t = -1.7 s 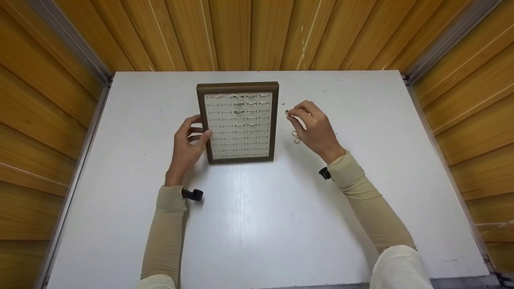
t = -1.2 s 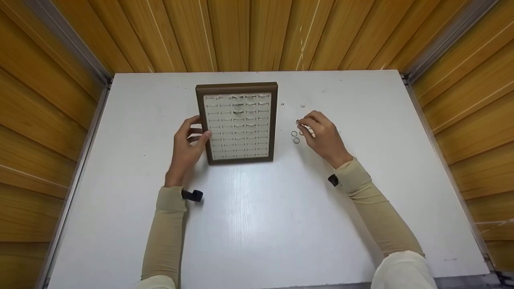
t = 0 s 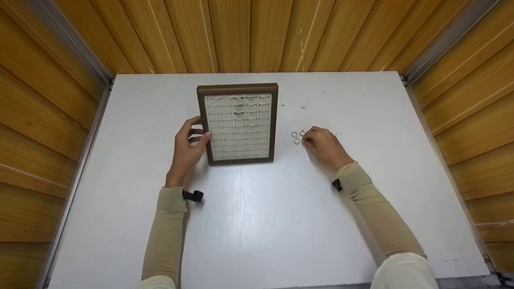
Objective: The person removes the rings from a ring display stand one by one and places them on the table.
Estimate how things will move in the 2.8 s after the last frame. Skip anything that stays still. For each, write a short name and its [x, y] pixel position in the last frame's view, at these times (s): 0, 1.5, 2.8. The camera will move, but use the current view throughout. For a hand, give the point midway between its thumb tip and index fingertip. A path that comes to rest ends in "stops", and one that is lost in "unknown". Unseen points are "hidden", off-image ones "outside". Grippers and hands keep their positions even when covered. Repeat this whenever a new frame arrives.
right hand: [307, 144] [300, 131] [268, 109]

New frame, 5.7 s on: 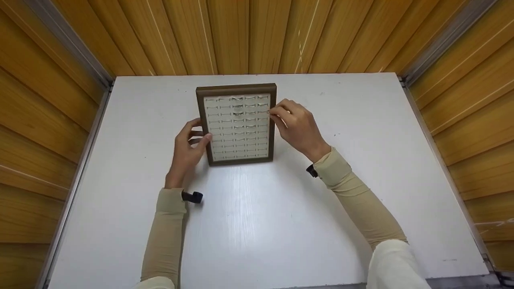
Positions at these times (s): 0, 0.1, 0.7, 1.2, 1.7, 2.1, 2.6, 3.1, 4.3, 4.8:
thin metal ring: [269, 112] [273, 114] [294, 120] [306, 128] [310, 135] [311, 139] [310, 140] [311, 141] hidden [310, 140]
right hand: [275, 117] [279, 119] [299, 128] [311, 134] [316, 139] [315, 143] [314, 144] [315, 144] [280, 121] [260, 120]

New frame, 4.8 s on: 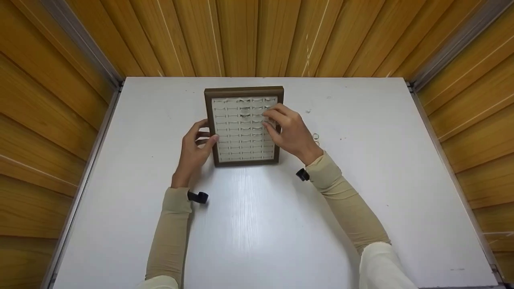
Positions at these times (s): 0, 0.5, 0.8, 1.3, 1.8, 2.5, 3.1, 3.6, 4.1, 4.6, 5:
metal band ring: [245, 116] [245, 116] [244, 116] [245, 116] [245, 116] [245, 119] [265, 133] [283, 142] [295, 148] [301, 151] [302, 151]
right hand: [267, 123] [253, 123] [250, 121] [250, 119] [249, 121] [250, 124] [270, 136] [288, 148] [301, 154] [306, 156] [306, 156]

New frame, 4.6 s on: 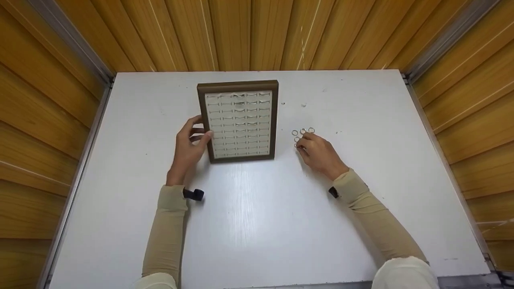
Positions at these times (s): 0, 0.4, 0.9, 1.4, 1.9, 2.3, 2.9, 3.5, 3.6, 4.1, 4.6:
right hand: [302, 151] [302, 150] [302, 150] [302, 151] [299, 145] [290, 133] [273, 122] [252, 112] [249, 112] [242, 107] [242, 106]

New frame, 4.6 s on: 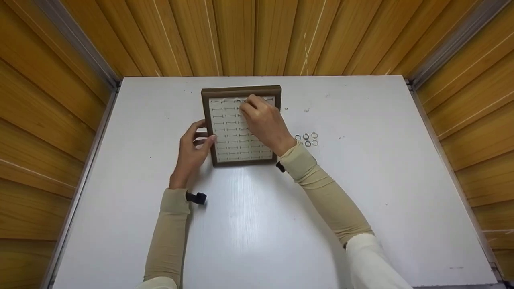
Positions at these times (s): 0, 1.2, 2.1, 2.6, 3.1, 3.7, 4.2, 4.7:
dark metal band ring: [242, 108] [242, 109] [268, 124] [292, 132] [306, 143] [309, 150] stops
right hand: [245, 111] [247, 113] [274, 128] [297, 139] [311, 148] [313, 156] [313, 157] [311, 148]

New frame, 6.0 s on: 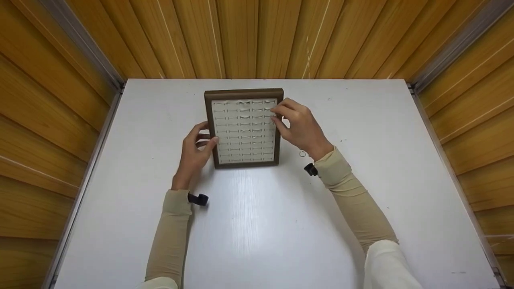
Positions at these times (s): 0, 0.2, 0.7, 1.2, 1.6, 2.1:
right hand: [276, 118] [270, 117] [259, 113] [250, 108] stops

